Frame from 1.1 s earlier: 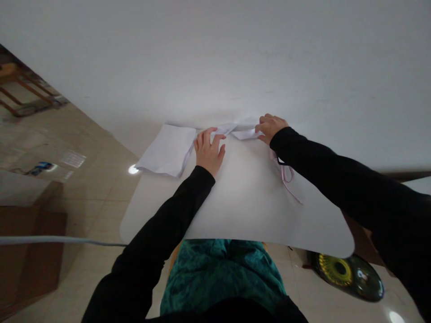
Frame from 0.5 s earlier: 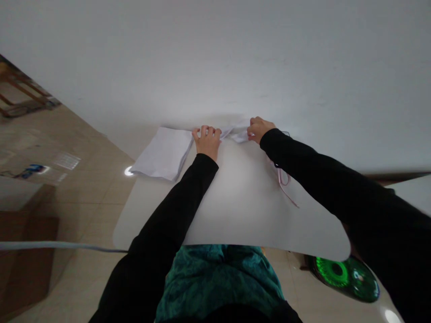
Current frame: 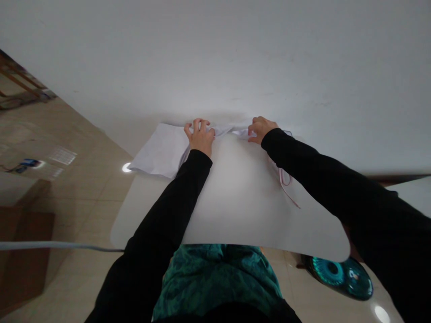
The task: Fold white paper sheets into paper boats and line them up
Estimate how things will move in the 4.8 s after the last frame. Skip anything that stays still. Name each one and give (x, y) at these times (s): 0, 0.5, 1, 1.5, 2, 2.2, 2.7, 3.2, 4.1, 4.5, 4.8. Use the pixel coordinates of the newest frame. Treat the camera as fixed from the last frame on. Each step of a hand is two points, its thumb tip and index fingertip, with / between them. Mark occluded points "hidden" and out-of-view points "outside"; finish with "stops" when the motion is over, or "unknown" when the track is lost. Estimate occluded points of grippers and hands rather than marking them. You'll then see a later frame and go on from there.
creased white paper sheet: (161, 151) (161, 151) (161, 151) (161, 151) (161, 151) (161, 151) (165, 150) (160, 147) (228, 162) (227, 173) (229, 176)
left hand: (213, 138)/(216, 138) (207, 139)/(208, 132) (185, 150)/(168, 141) (184, 151)/(174, 144) (173, 148)/(139, 142) (171, 150)/(139, 145) (163, 153)/(146, 143) (134, 145)/(126, 142) (208, 153)/(199, 135) (219, 159)/(215, 157) (230, 163)/(227, 169)
right hand: (249, 139)/(250, 137) (253, 139)/(254, 135) (259, 147)/(260, 150) (262, 154)/(265, 158) (264, 157)/(268, 162) (261, 162)/(265, 167) (258, 171)/(261, 175) (255, 174)/(258, 178) (238, 177)/(234, 169) (241, 178)/(241, 179) (240, 182)/(245, 183)

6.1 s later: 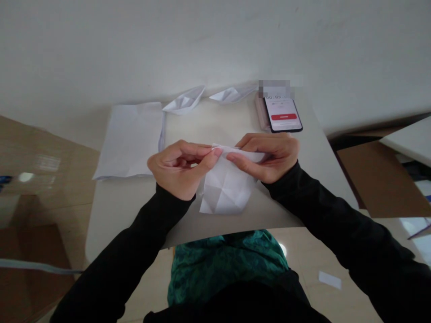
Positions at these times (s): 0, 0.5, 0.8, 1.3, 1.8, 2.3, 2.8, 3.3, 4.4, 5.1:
creased white paper sheet: (228, 178) (229, 177) (228, 178) (228, 179) (242, 157) (248, 138) (247, 136) (245, 140) (225, 150) (226, 144)
left hand: (221, 149)/(210, 155) (224, 152)/(195, 144) (227, 151)/(197, 152) (226, 153)/(199, 156) (227, 158)/(214, 152) (225, 155)/(210, 149) (221, 149)/(210, 152) (217, 146)/(199, 155) (218, 147)/(205, 163) (219, 143)/(209, 157)
right hand: (229, 160)/(237, 167) (232, 159)/(243, 170) (232, 161)/(244, 170) (228, 159)/(236, 158) (255, 120)/(258, 123) (278, 101)/(278, 104) (273, 104)/(276, 106) (274, 111)/(271, 109) (224, 149)/(229, 139) (246, 124)/(244, 127)

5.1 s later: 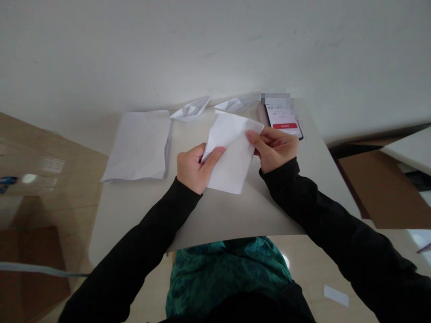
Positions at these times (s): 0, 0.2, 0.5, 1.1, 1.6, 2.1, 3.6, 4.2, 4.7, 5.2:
creased white paper sheet: (230, 151) (232, 151) (232, 155) (224, 150) (217, 157) (215, 150) (211, 152) (222, 165) (215, 152) (220, 151)
left hand: (224, 149)/(214, 162) (224, 150)/(212, 165) (224, 154)/(213, 168) (219, 151)/(213, 155) (221, 153)/(212, 159) (214, 148)/(205, 157) (215, 150)/(207, 151) (227, 162)/(222, 155) (210, 142)/(212, 152) (213, 149)/(205, 131)
right hand: (250, 132)/(247, 135) (253, 130)/(251, 131) (261, 126)/(255, 130) (236, 144)/(239, 160) (228, 150)/(236, 166) (228, 151)/(230, 160) (224, 162)/(228, 164) (250, 138)/(244, 130) (232, 162)/(221, 157) (235, 151)/(236, 158)

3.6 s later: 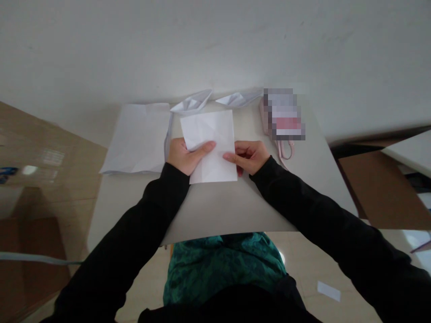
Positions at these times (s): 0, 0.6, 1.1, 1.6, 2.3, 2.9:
creased white paper sheet: (211, 146) (221, 160) (214, 146) (220, 146) (226, 157) (232, 163)
left hand: (215, 145)/(207, 146) (226, 157)/(222, 150) (209, 136)/(211, 147) (213, 143)/(205, 124) (224, 150)/(221, 149) (228, 154)/(219, 157)
right hand: (224, 157)/(228, 160) (250, 133)/(245, 125) (231, 157)/(221, 151) (235, 146)/(235, 153) (237, 144)/(234, 149) (235, 149)/(235, 155)

